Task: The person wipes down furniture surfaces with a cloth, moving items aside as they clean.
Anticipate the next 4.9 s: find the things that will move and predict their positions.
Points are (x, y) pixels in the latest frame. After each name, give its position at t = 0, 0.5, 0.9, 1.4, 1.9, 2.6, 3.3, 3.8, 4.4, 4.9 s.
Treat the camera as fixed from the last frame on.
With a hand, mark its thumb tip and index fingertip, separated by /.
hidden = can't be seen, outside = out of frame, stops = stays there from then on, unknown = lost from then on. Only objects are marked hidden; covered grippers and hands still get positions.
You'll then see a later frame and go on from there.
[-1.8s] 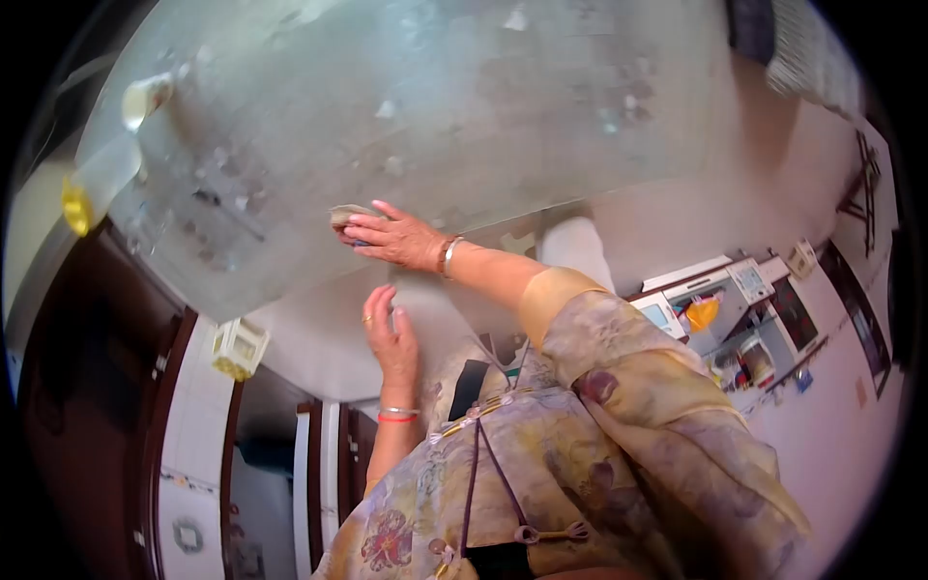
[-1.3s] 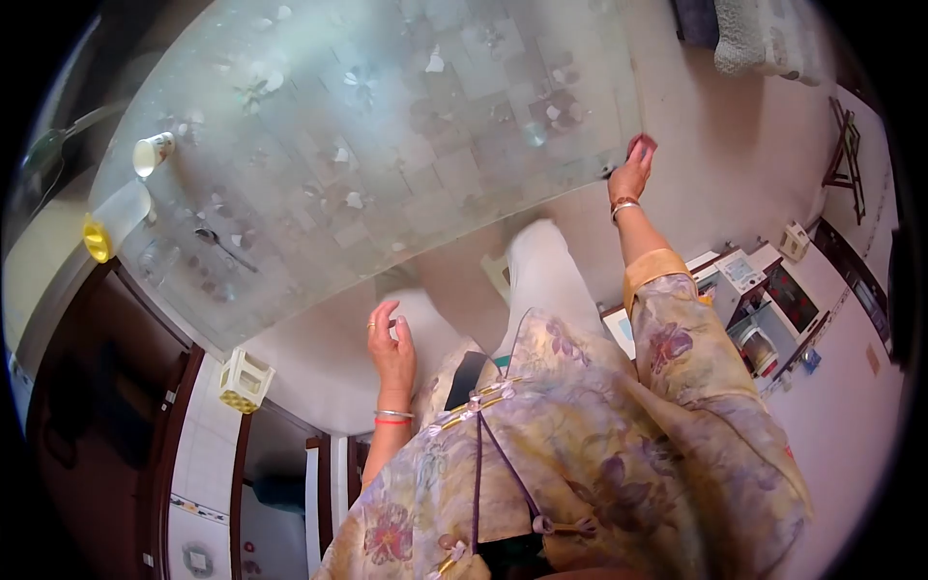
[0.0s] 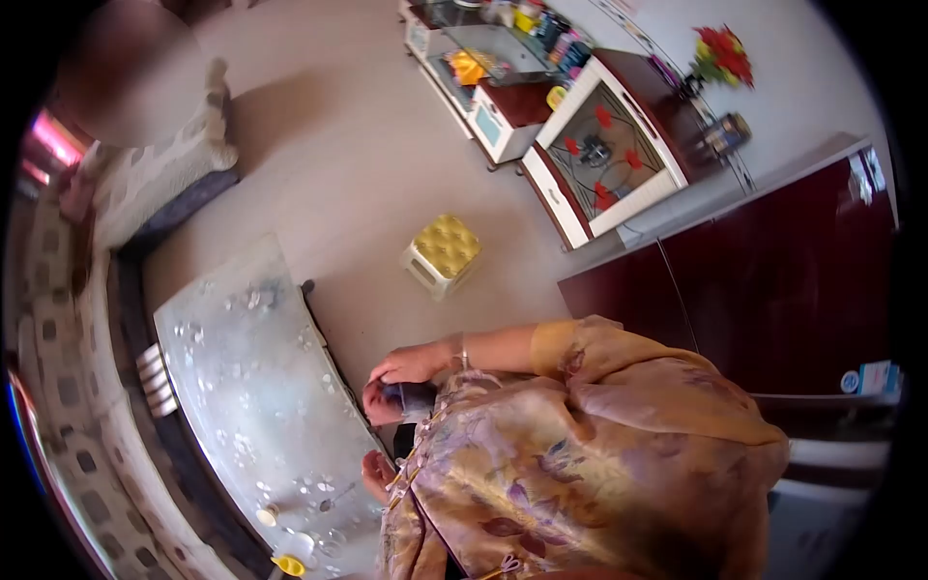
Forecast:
gray-brown cleaning cloth: (399, 400) (542, 360) (564, 373) (639, 280) (719, 132) (693, 127) (614, 59) (678, 113) (659, 81) (665, 82)
left hand: (378, 456)/(377, 453) (408, 429)/(404, 423) (424, 446)/(420, 441) (494, 341)/(490, 338) (532, 255)/(526, 254) (685, 112)/(686, 104) (618, 52)/(618, 49) (674, 119)/(683, 114) (663, 83)/(666, 77) (668, 83)/(670, 77)
right hand: (384, 384)/(377, 393) (532, 344)/(528, 340) (563, 365)/(561, 361) (641, 266)/(636, 257) (731, 135)/(733, 130) (708, 146)/(705, 145) (698, 149)/(697, 148) (695, 150)/(692, 150) (692, 118)/(691, 117) (690, 93)/(695, 98)

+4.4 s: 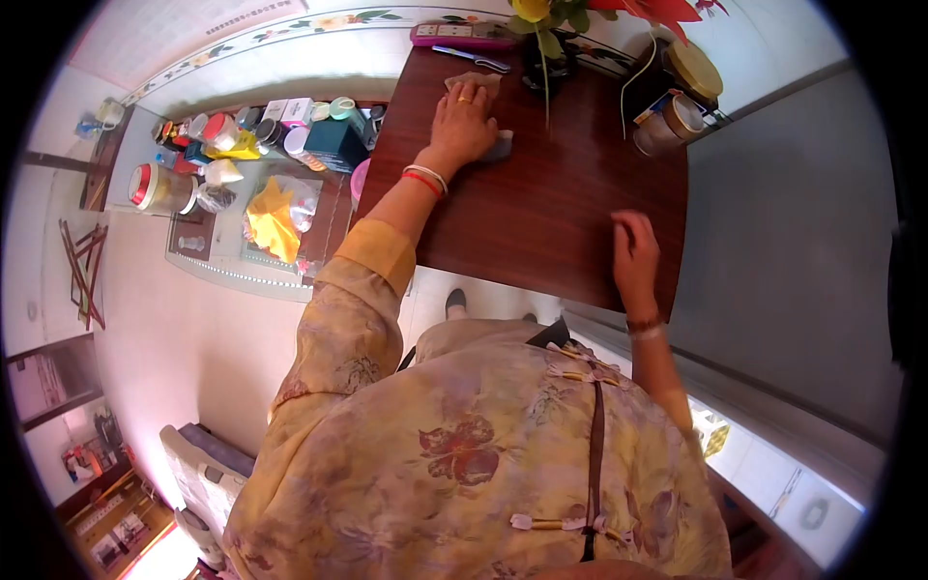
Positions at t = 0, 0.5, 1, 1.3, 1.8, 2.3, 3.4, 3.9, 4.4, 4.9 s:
gray-brown cleaning cloth: (481, 116) (489, 96) (452, 86) (475, 107) (591, 113) (611, 177) (681, 179) (652, 202) (628, 255) (444, 205)
left hand: (493, 117)/(483, 88) (497, 93)/(487, 68) (461, 90)/(454, 65) (493, 122)/(476, 92) (602, 111)/(596, 81) (612, 192)/(623, 167) (689, 198)/(689, 164) (658, 220)/(660, 190) (614, 281)/(631, 255) (468, 211)/(458, 184)
right hand: (621, 225)/(616, 216) (550, 67)/(561, 58) (556, 81)/(570, 69) (633, 171)/(637, 160) (654, 262)/(651, 257) (658, 289)/(654, 284) (678, 322)/(674, 319) (686, 308)/(682, 304) (683, 298)/(680, 293) (647, 285)/(640, 281)

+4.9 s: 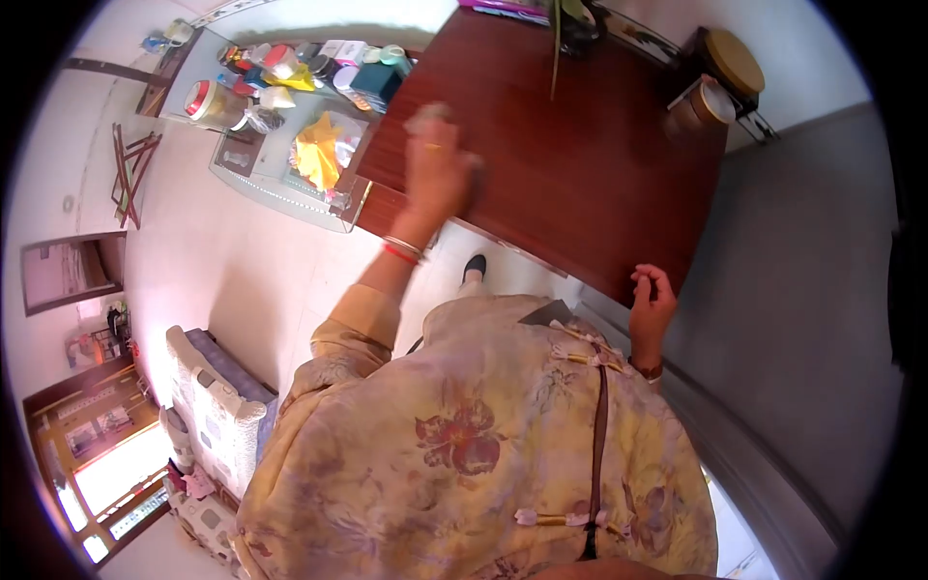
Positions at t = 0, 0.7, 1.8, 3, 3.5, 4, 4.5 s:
gray-brown cleaning cloth: (442, 142) (489, 86) (376, 322) (395, 187) (326, 247) hidden hidden
left hand: (466, 153)/(460, 126) (482, 40)/(483, 27) (362, 305)/(362, 309) (321, 295)/(329, 296) (313, 270)/(319, 268) (340, 165)/(335, 149) (306, 257)/(311, 256)
right hand: (644, 275)/(638, 269) (643, 270)/(639, 264) (522, 272)/(514, 264) (398, 196)/(401, 188) (339, 234)/(335, 229) (351, 145)/(351, 130) (317, 274)/(311, 274)

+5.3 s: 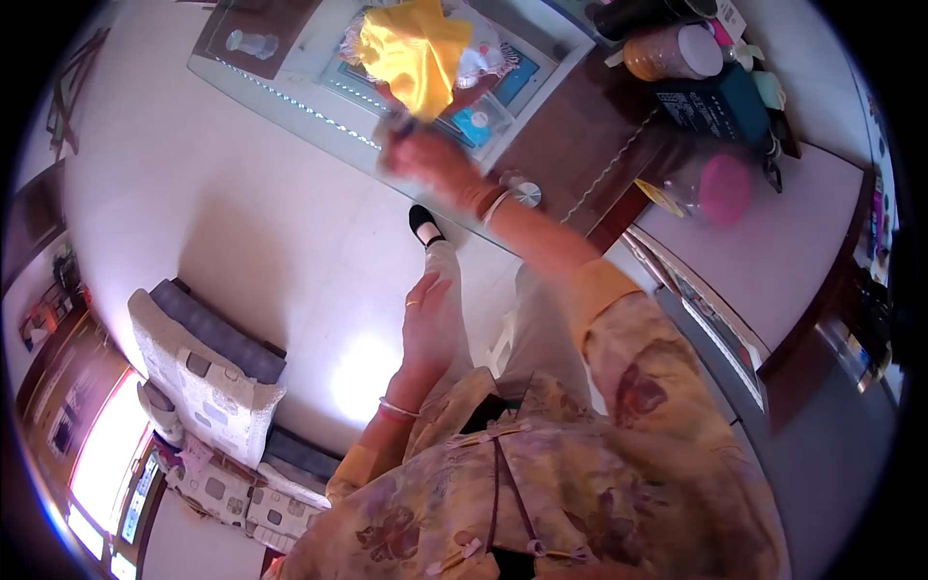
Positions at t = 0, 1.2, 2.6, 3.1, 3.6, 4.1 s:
gray-brown cleaning cloth: (396, 138) hidden hidden (477, 153) (495, 146) (602, 212)
left hand: (452, 308)/(449, 282) (456, 411)/(453, 403) (466, 397)/(459, 392) (412, 383)/(404, 378) (378, 344)/(373, 322) (347, 290)/(354, 268)
right hand: (417, 167)/(410, 164) (424, 242)/(401, 246) (476, 174)/(471, 158) (483, 177)/(465, 155) (493, 181)/(493, 153) (573, 217)/(597, 198)

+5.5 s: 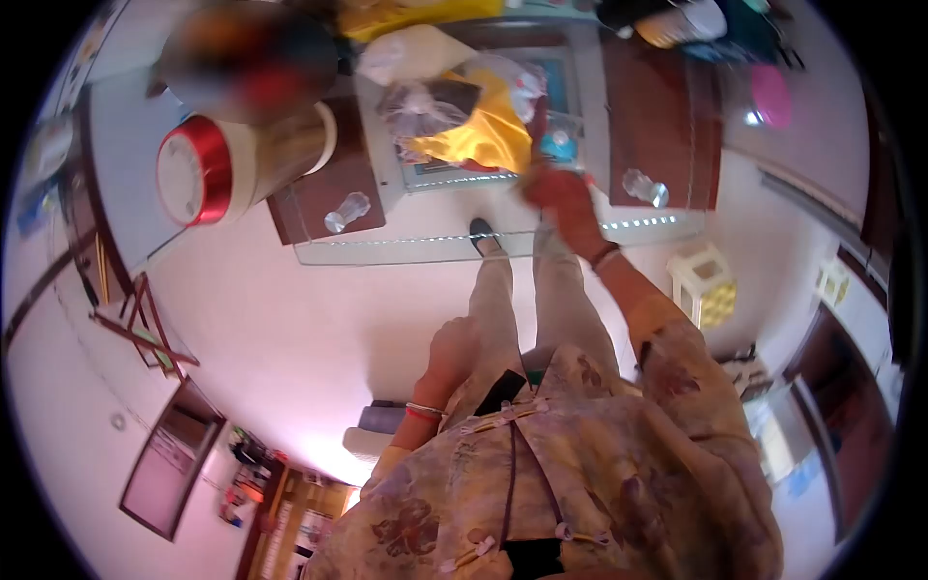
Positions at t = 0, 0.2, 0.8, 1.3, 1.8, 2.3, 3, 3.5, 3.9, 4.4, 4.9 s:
gray-brown cleaning cloth: (536, 183) (655, 115) (371, 160) (409, 240) (551, 84) (500, 175) (339, 205) (281, 258) (374, 232) (665, 198) (654, 236)
left hand: (478, 333)/(473, 329) (477, 337)/(473, 335) (461, 352)/(459, 347) (451, 352)/(448, 343) (450, 347)/(449, 344) (420, 347)/(418, 341) (242, 214)/(251, 190) (283, 308)/(286, 291) (306, 319)/(314, 307) (391, 318)/(400, 310) (445, 341)/(450, 331)
right hand: (556, 198)/(541, 178) (625, 122)/(632, 98) (391, 181)/(360, 166) (422, 255)/(400, 247) (554, 116)/(547, 91) (517, 203)/(494, 184) (339, 223)/(332, 204) (295, 262)/(278, 253) (393, 253)/(374, 238) (652, 211)/(663, 192) (668, 229)/(666, 221)

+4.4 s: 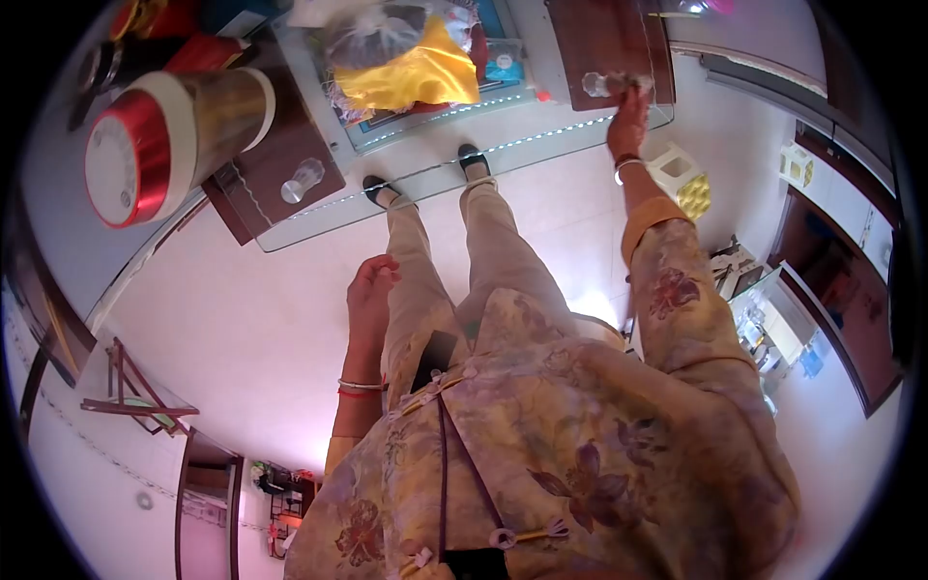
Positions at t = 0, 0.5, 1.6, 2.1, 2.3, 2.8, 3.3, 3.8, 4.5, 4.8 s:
gray-brown cleaning cloth: (632, 90) (627, 131) (520, 36) (481, 47) (391, 201) (302, 353) (150, 446) (84, 419) (45, 379) (56, 349)
left hand: (385, 270)/(392, 259) (454, 277)/(455, 265) (415, 325)/(414, 316) (429, 322)/(424, 313) (403, 337)/(401, 326) (342, 416)/(340, 406) (246, 442)/(241, 434) (112, 427)/(102, 425) (63, 362)/(60, 359) (62, 357)/(61, 354)
right hand: (622, 105)/(629, 84) (640, 121)/(635, 115) (525, 47)/(527, 25) (482, 56)/(479, 32) (395, 198)/(389, 202) (286, 350)/(276, 342) (144, 455)/(133, 437) (68, 420)/(58, 402) (53, 391)/(40, 372) (69, 358)/(53, 349)

